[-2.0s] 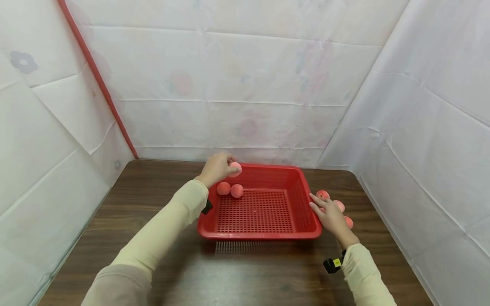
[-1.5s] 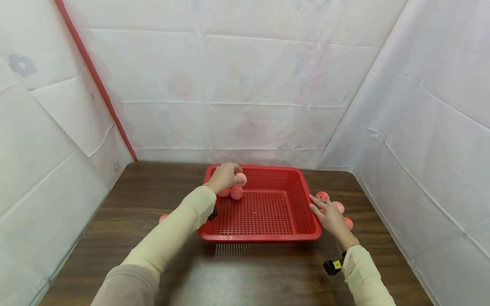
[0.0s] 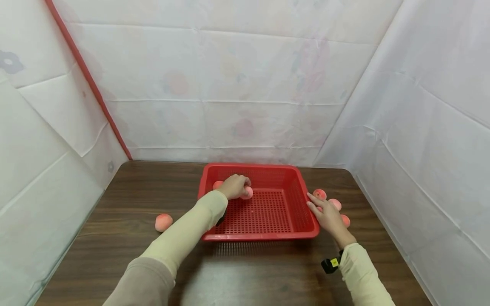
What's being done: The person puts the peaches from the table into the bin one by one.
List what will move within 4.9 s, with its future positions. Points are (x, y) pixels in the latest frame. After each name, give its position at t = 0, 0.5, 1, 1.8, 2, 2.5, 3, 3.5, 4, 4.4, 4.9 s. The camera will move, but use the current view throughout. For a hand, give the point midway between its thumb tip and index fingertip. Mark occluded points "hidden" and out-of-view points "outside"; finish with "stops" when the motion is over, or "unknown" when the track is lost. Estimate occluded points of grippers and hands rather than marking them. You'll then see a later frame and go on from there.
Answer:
left hand: (244, 189) (244, 192) (243, 189) (243, 188) (242, 187) (238, 183) (229, 175) (217, 169) (202, 168) (189, 172) (178, 182)

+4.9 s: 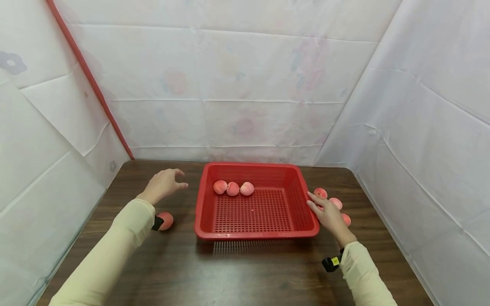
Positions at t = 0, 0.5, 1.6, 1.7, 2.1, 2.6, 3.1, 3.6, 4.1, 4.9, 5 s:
pink peach: (165, 221) (165, 221) (164, 222) (164, 222) (163, 221) (167, 214) (169, 203) (172, 188) (181, 176) (198, 168) (201, 168)
left hand: (178, 181) (168, 195) (160, 217) (160, 218) (159, 219) (162, 211) (165, 200) (166, 184) (176, 172) (194, 165) (197, 165)

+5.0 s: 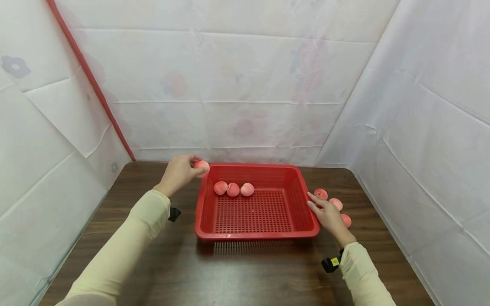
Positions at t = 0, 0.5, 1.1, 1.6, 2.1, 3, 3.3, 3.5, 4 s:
pink peach: (201, 168) (213, 167) (227, 167) (238, 168) (244, 172) (254, 179) (255, 182) (256, 185) (260, 190)
left hand: (197, 165) (209, 164) (224, 165) (235, 166) (242, 170) (251, 177) (253, 180) (254, 183) (258, 187)

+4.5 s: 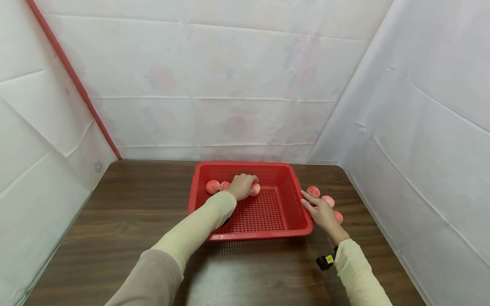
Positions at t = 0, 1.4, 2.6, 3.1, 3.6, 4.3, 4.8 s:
left hand: (252, 186) (246, 185) (238, 178) (230, 177) (226, 175) (210, 176) (202, 179)

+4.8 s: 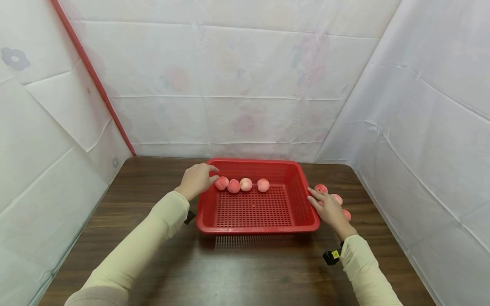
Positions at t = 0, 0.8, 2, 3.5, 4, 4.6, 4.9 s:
left hand: (211, 175) (198, 179) (197, 185) stops
right hand: (303, 193) (302, 194) (302, 194) (314, 201) (314, 207) stops

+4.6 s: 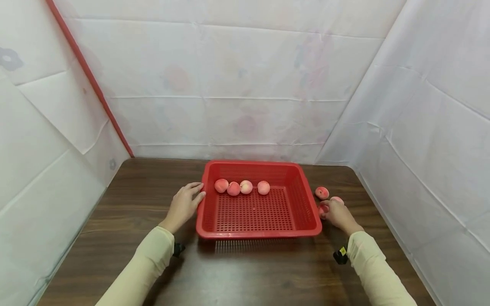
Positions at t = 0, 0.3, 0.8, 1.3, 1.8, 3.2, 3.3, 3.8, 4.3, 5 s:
pink peach: (323, 211) (323, 210) (323, 209) (323, 207) (326, 201) (321, 185) (320, 183) (314, 178) (301, 176) (290, 178)
right hand: (316, 211) (315, 211) (315, 209) (317, 204) (320, 198) (314, 182) (313, 181) (306, 175) (293, 174) (281, 176)

